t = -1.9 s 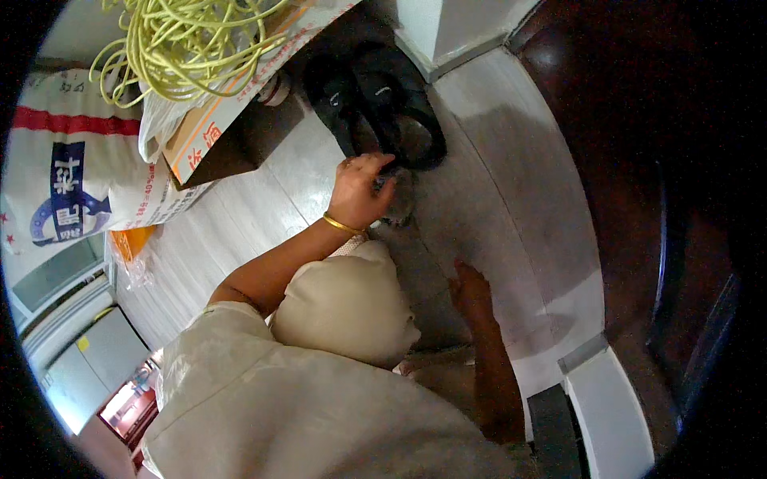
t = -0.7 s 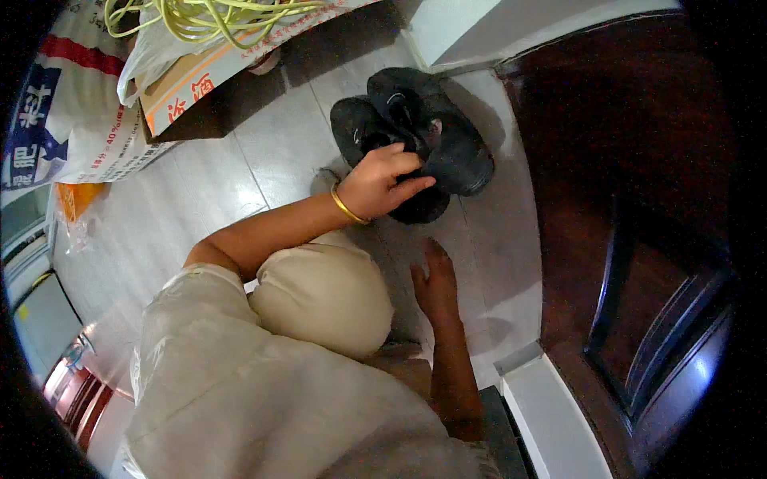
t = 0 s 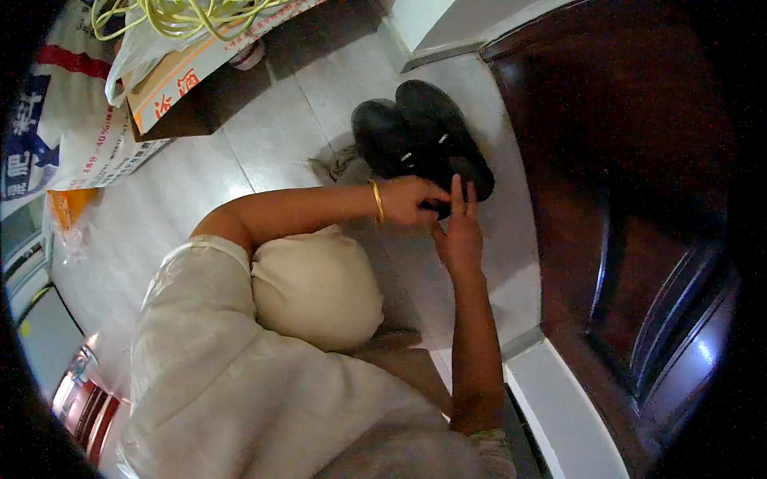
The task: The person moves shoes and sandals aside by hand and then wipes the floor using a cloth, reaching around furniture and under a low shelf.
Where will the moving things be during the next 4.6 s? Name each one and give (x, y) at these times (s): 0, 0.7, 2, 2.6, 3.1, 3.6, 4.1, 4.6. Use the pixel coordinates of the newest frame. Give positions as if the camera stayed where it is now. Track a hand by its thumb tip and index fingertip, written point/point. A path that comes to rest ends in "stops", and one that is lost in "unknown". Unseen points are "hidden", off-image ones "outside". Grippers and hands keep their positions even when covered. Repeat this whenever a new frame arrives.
pair of black shoes: (422, 144) (447, 192) (457, 211) stops
pink and white sneaker (left foot): hidden hidden (239, 104) (241, 142) (247, 115) (246, 132) (257, 141) (305, 132)
pink and white sneaker (right foot): (247, 56) (247, 56) (300, 116) (304, 126) (304, 126) (304, 126) (314, 126) (360, 160)
left hand: (430, 219)/(449, 198) (241, 27)/(228, 16) (296, 175)/(287, 154) (229, 156)/(221, 159) (254, 168)/(248, 166) (281, 174)/(275, 162) (313, 156)/(285, 164) (299, 137)/(310, 124)
right hand: (437, 219)/(458, 173) (465, 253)/(473, 243) (463, 258)/(472, 251) (464, 263)/(473, 253) (464, 260)/(472, 248) (465, 259)/(475, 251) (467, 258)/(477, 249) (462, 257)/(471, 248)

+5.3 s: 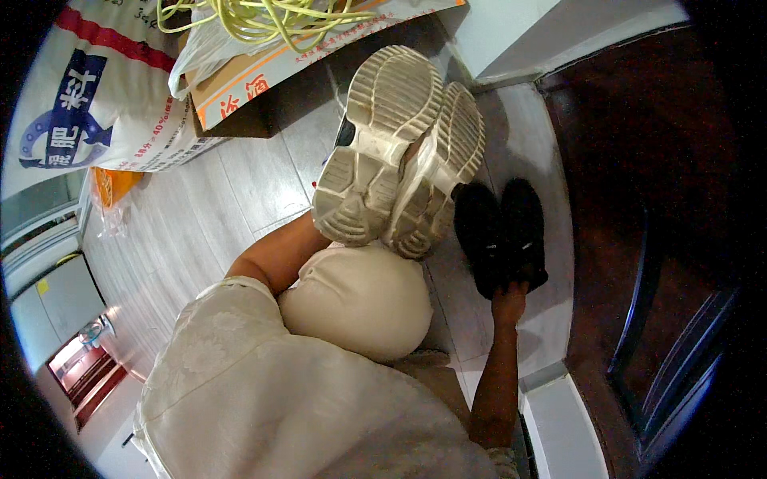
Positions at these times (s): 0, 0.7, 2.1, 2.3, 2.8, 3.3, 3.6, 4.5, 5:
pair of black shoes: (501, 238) (516, 243) (516, 243) (516, 243) (516, 243) (503, 241) stops
pink and white sneaker (left foot): (374, 141) (408, 111) (412, 111) (419, 112) (437, 125) (440, 131) (426, 128) (325, 116) (324, 120)
pink and white sneaker (right foot): (435, 170) (471, 144) (466, 151) (472, 156) (479, 177) (476, 171) (466, 166) (374, 125) (372, 126)
left hand: (389, 164)/(404, 155) (428, 173)/(433, 157) (416, 184)/(403, 183) (407, 193)/(409, 175) (426, 180)/(439, 150) (433, 181)/(443, 149) (432, 180)/(437, 147) (353, 166)/(334, 132) (355, 182)/(354, 157)
right hand: (497, 282)/(508, 275) (457, 233)/(498, 203) (451, 214)/(464, 201) (446, 220)/(460, 208) (458, 245)/(469, 229) (512, 278)/(526, 266) (511, 291)/(532, 279) (499, 302)/(509, 286) (506, 303)/(517, 293)

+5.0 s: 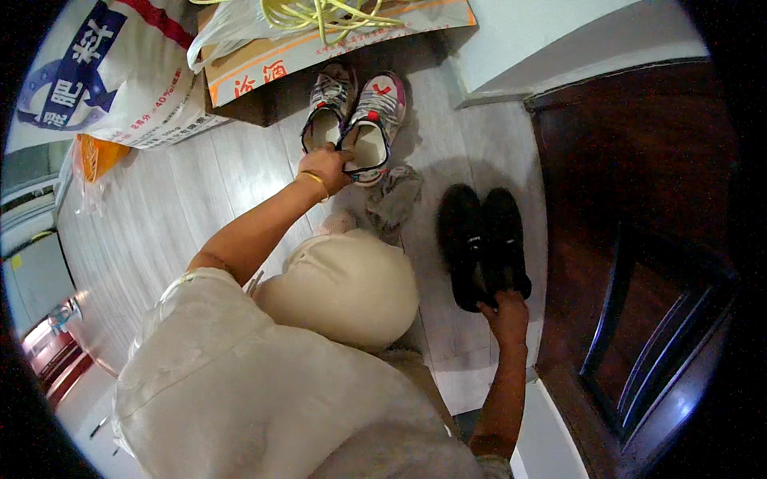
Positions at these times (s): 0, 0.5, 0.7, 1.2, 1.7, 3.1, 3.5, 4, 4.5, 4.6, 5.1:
pair of black shoes: (484, 247) (456, 182) (419, 106) (393, 66) (403, 76) (396, 49) stops
pink and white sneaker (left foot): (327, 114) (277, 97) (291, 94) hidden hidden hidden hidden hidden hidden hidden hidden
pink and white sneaker (right foot): (373, 126) (336, 96) (325, 89) hidden hidden (313, 50) stops
gray cleaning cloth: (393, 199) (393, 199) (393, 199) (393, 199) (393, 199) (398, 165) (434, 139) (495, 121) (488, 131) (458, 129) (308, 106)
left hand: (349, 177)/(351, 153) (319, 115)/(300, 107) (307, 100)/(293, 96) (308, 80)/(302, 62) (360, 110)/(356, 70) (388, 181)/(400, 158) (432, 166)/(446, 140) (494, 141)/(505, 116) (483, 151)/(494, 127) (457, 152)/(470, 129) (322, 118)/(311, 102)
right hand: (484, 305)/(495, 297) (466, 250)/(478, 247) (438, 164)/(447, 163) (386, 61)/(386, 57) (408, 97)/(413, 73) (427, 278)/(435, 262) (426, 281)/(434, 269) (430, 293)/(437, 283) (424, 289)/(429, 279) stops

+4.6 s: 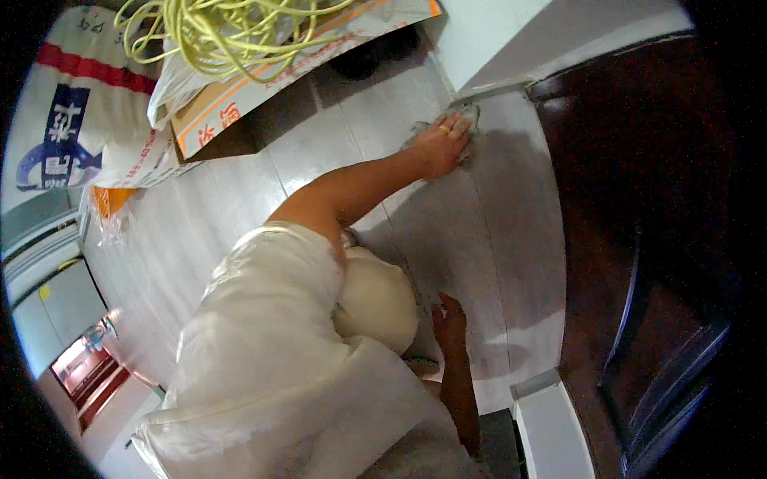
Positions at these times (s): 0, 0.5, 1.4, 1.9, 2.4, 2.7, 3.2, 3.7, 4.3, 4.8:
gray cleaning cloth: (451, 132) (295, 125) (428, 176) (360, 110) (421, 228) (424, 222) (457, 210) (344, 261) (329, 235) (386, 178)
left hand: (456, 155)/(467, 128) (312, 134)/(300, 119) (422, 200)/(440, 183) (369, 122)/(371, 100) (413, 252)/(434, 230) (280, 253)/(272, 231) (203, 324)/(192, 316) (246, 236)/(211, 221) (247, 236)/(211, 224) (249, 240)/(212, 227)
right hand: (433, 304)/(439, 291) (430, 302)/(437, 290) (440, 291)/(445, 279) (435, 296)/(441, 287) (423, 268)/(437, 241) (413, 229)/(416, 207) (453, 216)/(455, 192) (346, 277)/(337, 255) (327, 247)/(322, 225) (376, 194)/(372, 169)

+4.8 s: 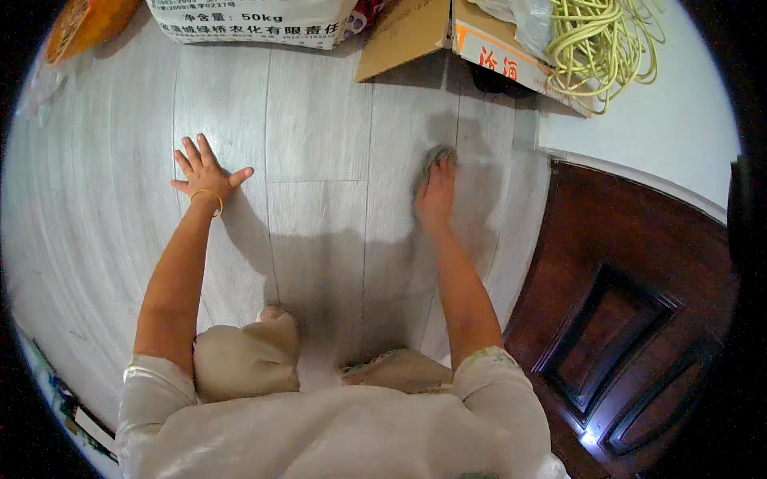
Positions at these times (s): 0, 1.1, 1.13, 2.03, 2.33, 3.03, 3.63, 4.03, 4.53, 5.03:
gray cleaning cloth: (437, 170) (300, 245) (304, 246) (302, 125) (288, 216) (238, 117) (298, 149) (347, 112) (316, 97) (311, 138)
right hand: (425, 180)/(436, 158) (300, 265)/(291, 243) (309, 253)/(300, 231) (292, 157)/(292, 127) (289, 237)/(280, 209) (373, 229)/(402, 195) (367, 233)/(398, 199) (366, 231)/(397, 198) (363, 232)/(391, 198) (374, 231)/(402, 198)

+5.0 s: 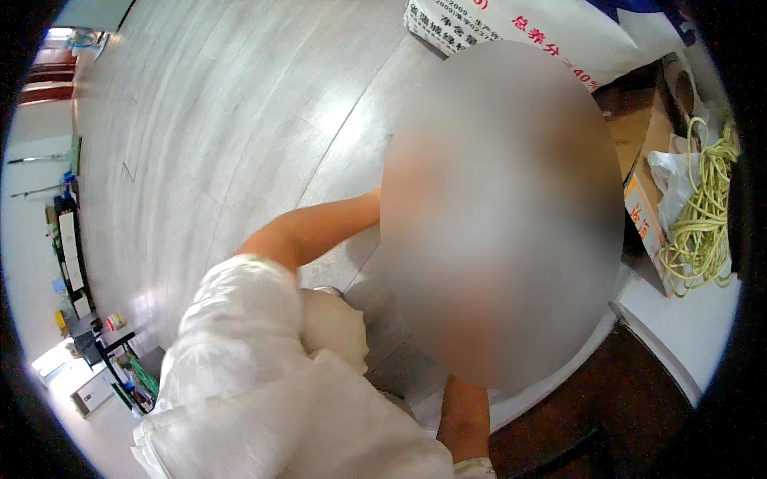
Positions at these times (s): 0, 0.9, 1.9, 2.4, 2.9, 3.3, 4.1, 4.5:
gray cleaning cloth: (455, 182) (413, 237) (494, 208) (504, 255) (416, 349) (376, 369) (437, 338) (484, 375)
left hand: (425, 194)/(444, 167) (393, 237)/(422, 228) (482, 229)/(508, 208) (480, 268)/(509, 262) (392, 345)/(416, 358) (354, 366)/(377, 371) (327, 349)/(354, 327) (329, 347)/(358, 331)
right hand: (451, 289)/(490, 276) (449, 291)/(489, 278) (442, 344)/(466, 344) (406, 353)/(437, 346) (389, 365)/(394, 364) (363, 373)/(387, 375) (428, 339)/(445, 337) (480, 366)/(498, 367)

